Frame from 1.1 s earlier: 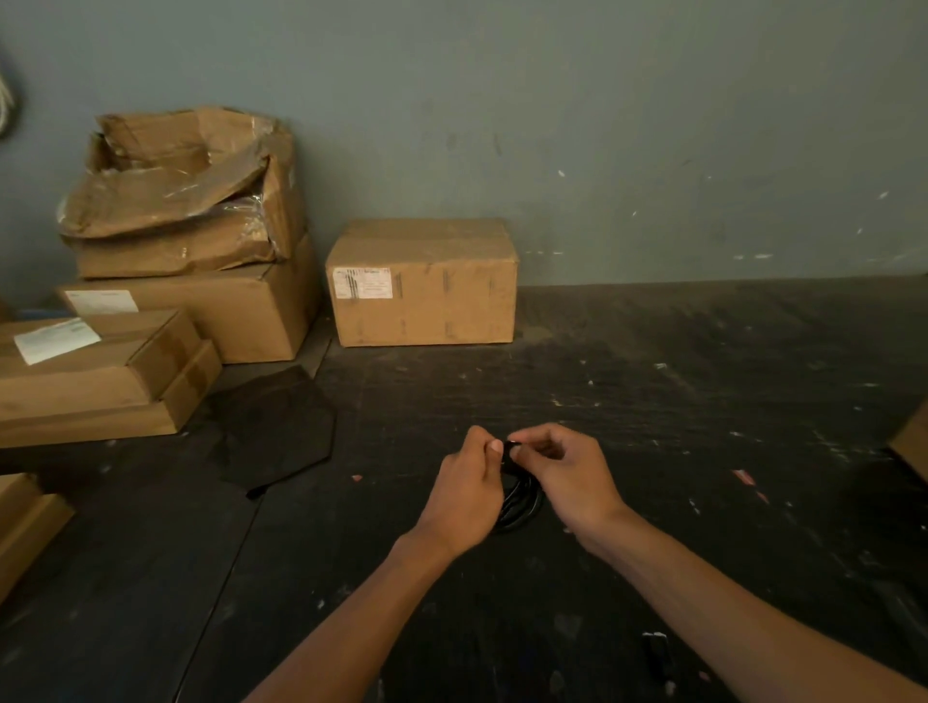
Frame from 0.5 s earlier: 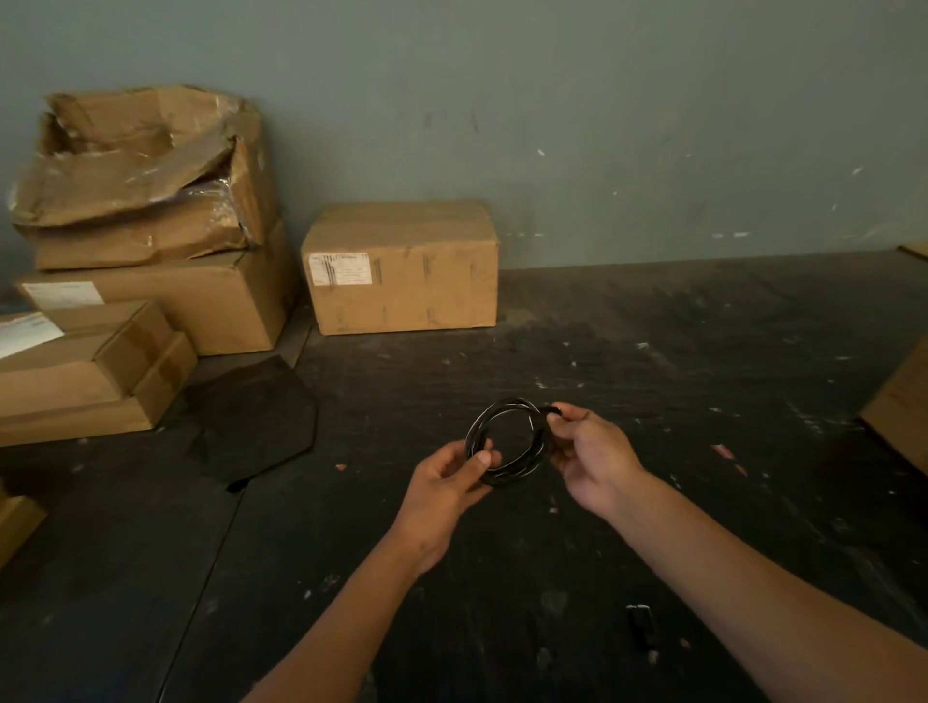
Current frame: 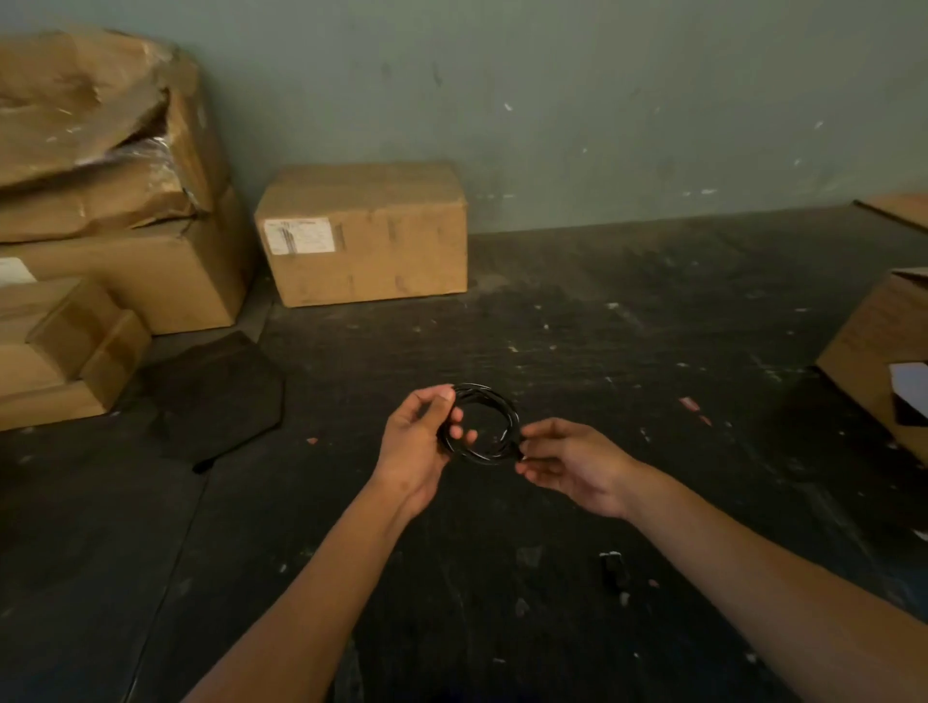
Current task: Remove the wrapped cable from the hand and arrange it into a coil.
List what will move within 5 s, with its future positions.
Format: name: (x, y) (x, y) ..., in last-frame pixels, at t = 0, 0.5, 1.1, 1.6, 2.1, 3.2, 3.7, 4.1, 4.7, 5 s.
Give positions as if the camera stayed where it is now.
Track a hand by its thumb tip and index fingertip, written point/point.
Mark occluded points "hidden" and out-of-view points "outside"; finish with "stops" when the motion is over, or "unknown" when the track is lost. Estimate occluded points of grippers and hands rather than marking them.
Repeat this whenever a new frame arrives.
coiled black cable: (480, 423) (494, 485) (492, 490) (478, 473) (482, 480) (479, 426) (479, 445) (478, 442) (470, 450) (468, 451)
black strap with metal buckle: (613, 571) (612, 568) (503, 457) (485, 446) (485, 447) (487, 443) (468, 405) (468, 398) (467, 407) (469, 412)
left hand: (451, 394)/(458, 391) (474, 452)/(492, 435) (487, 444)/(505, 457) (470, 425)/(485, 446) (473, 423)/(490, 441) (469, 408)/(466, 385) (477, 422)/(481, 405) (473, 423)/(481, 398) (466, 431)/(453, 404) (470, 437)/(459, 408)
right hand: (523, 450)/(516, 434) (612, 582)/(620, 563) (511, 472)/(500, 445) (489, 439)/(477, 432) (494, 443)/(483, 440) (486, 452)/(482, 460) (478, 436)/(461, 434) (482, 434)/(464, 429) (486, 429)/(473, 412) (488, 422)/(471, 407)

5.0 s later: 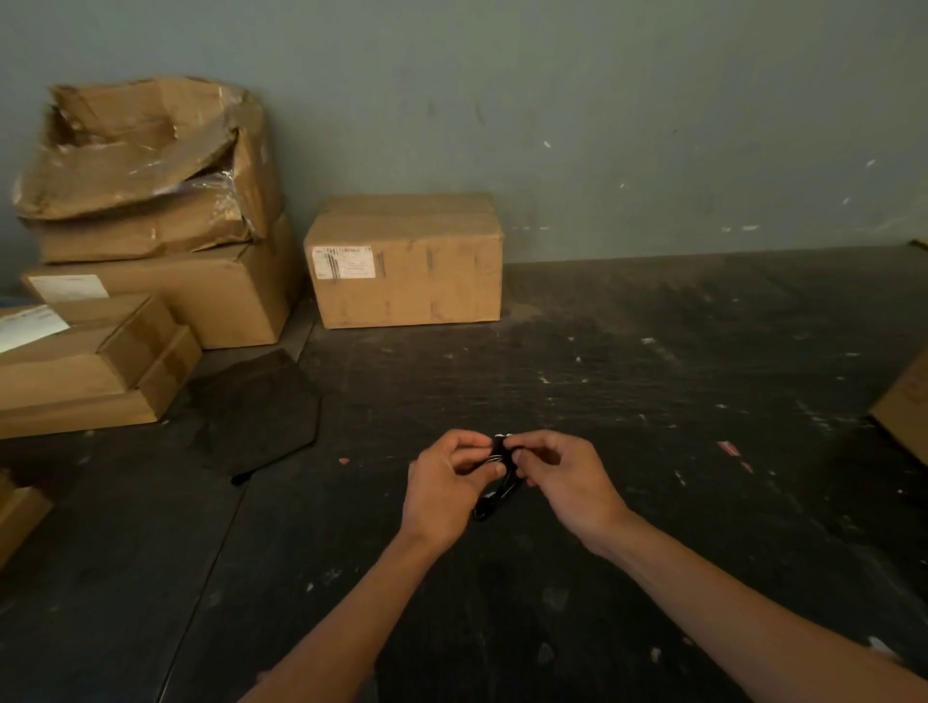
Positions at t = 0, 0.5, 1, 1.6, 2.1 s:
black strap with metal buckle: (502, 448) (512, 450) (518, 450) (523, 479) (520, 482)
left hand: (499, 469)/(490, 440) (499, 470)/(494, 438) (495, 457)/(492, 437) (462, 487)/(463, 468) (458, 485)/(454, 466)
right hand: (518, 456)/(501, 440) (513, 455)/(515, 434) (516, 446)/(512, 439) (529, 477)/(519, 467) (523, 483)/(513, 468)

